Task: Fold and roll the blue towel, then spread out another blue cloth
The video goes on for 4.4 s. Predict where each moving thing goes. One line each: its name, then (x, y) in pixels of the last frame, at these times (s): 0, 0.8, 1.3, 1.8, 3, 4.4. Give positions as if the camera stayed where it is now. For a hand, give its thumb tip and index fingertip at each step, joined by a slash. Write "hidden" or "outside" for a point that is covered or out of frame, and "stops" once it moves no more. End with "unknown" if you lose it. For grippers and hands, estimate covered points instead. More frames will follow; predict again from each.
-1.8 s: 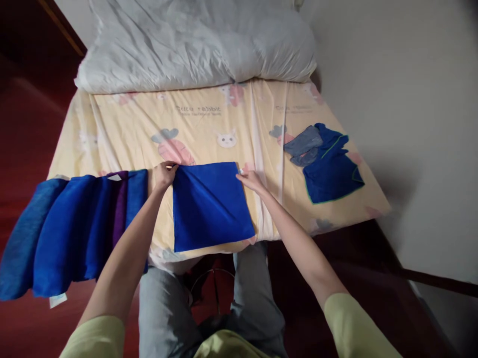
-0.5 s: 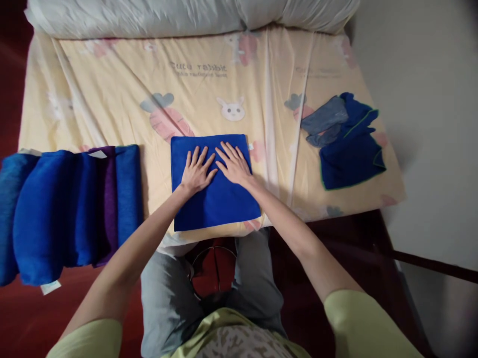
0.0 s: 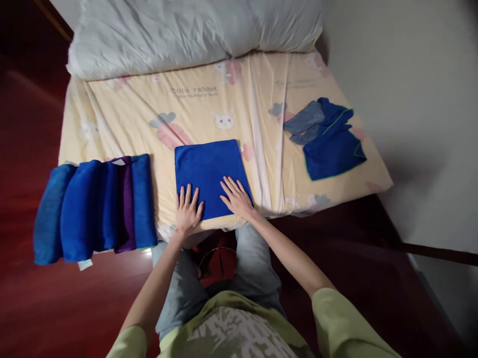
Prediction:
left hand: (204, 203)/(200, 187) (186, 224)/(197, 208) (180, 222)/(187, 207) (182, 214)/(184, 204) (179, 208)/(180, 212) (181, 209)/(180, 215)
right hand: (221, 197)/(218, 182) (245, 211)/(234, 200) (249, 207)/(239, 197) (250, 202)/(243, 196) (252, 192)/(250, 194) (251, 193)/(250, 194)

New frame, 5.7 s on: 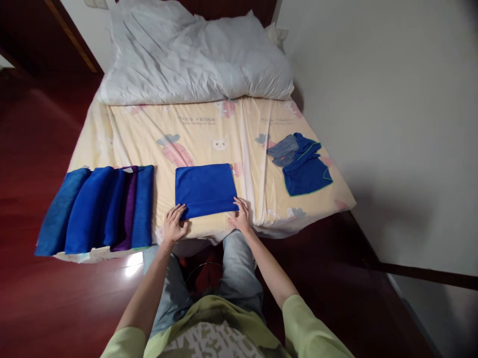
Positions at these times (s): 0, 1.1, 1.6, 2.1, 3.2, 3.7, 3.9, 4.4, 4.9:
royal blue towel: (206, 191) (205, 196) (205, 197) (205, 197) (205, 197) (205, 197) (205, 197) (206, 203) (206, 203)
left hand: (185, 222)/(188, 208) (172, 212)/(170, 208) (173, 212)/(173, 210) (174, 213)/(174, 210) (178, 216)/(180, 206) (181, 218)/(180, 206) (178, 216)/(178, 206) (173, 212)/(170, 206) (173, 213)/(171, 206)

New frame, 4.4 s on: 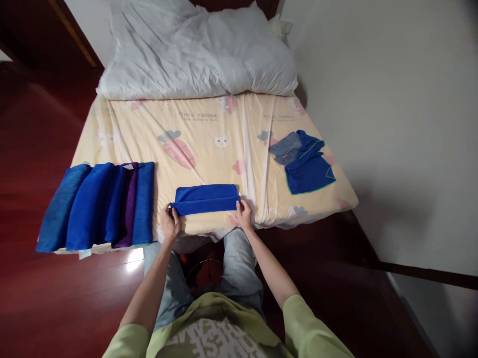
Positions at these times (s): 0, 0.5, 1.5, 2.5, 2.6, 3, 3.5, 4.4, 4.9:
royal blue towel: (207, 200) (207, 201) (206, 201) (207, 200) (207, 200) (206, 203) (205, 205) (194, 228) (116, 216)
left hand: (173, 209)/(170, 203) (174, 210)/(172, 203) (177, 212)/(181, 205) (176, 209)/(176, 204) (174, 208)/(174, 204) (174, 206)/(174, 204) (175, 208)/(176, 202) (175, 249)/(182, 241) (127, 250)/(135, 238)
right hand: (238, 202)/(236, 202) (237, 203)/(237, 202) (238, 204)/(234, 200) (238, 205)/(235, 199) (238, 203)/(236, 202) (237, 200)/(236, 203) (235, 201)/(236, 198) (228, 206)/(221, 202) (145, 171)/(139, 174)

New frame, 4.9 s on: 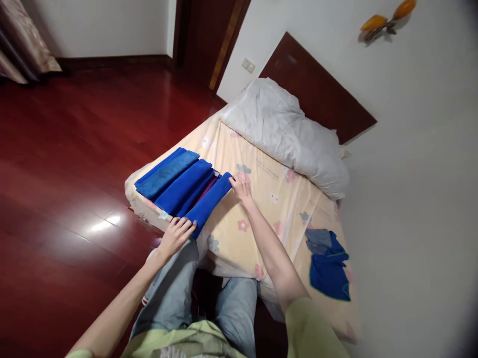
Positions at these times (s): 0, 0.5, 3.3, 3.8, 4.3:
royal blue towel: (208, 203) (208, 198) (217, 208) stops
blue cloth with green trim: (329, 271) (329, 271) (258, 257) (252, 256) (260, 258)
left hand: (190, 230)/(198, 226) (188, 230)/(198, 221) (233, 289)/(231, 284) (223, 281)/(217, 272) (235, 313)/(238, 299)
right hand: (234, 184)/(226, 182) (224, 187)/(218, 179) (216, 315)/(228, 286) (271, 297)/(271, 294) (255, 310)/(252, 306)

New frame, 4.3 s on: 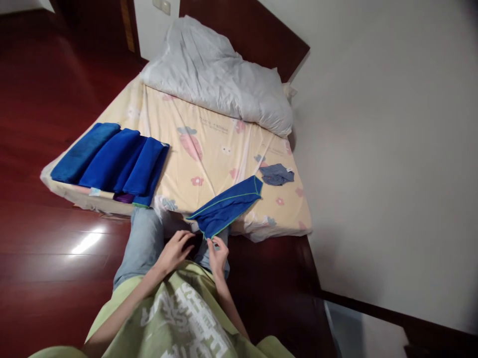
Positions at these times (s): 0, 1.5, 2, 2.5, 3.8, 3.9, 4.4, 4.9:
blue cloth with green trim: (226, 207) (168, 266) (117, 257) (144, 236) (248, 218) (258, 223) (248, 203) (265, 155)
left hand: (192, 245)/(194, 236) (109, 306)/(109, 302) unknown
right hand: (211, 238)/(211, 238) (231, 237)/(224, 229) (217, 245)/(212, 246) (256, 206)/(258, 205) (329, 221)/(326, 218) (333, 226)/(330, 223) (316, 175)/(314, 181) (318, 178)/(322, 178)

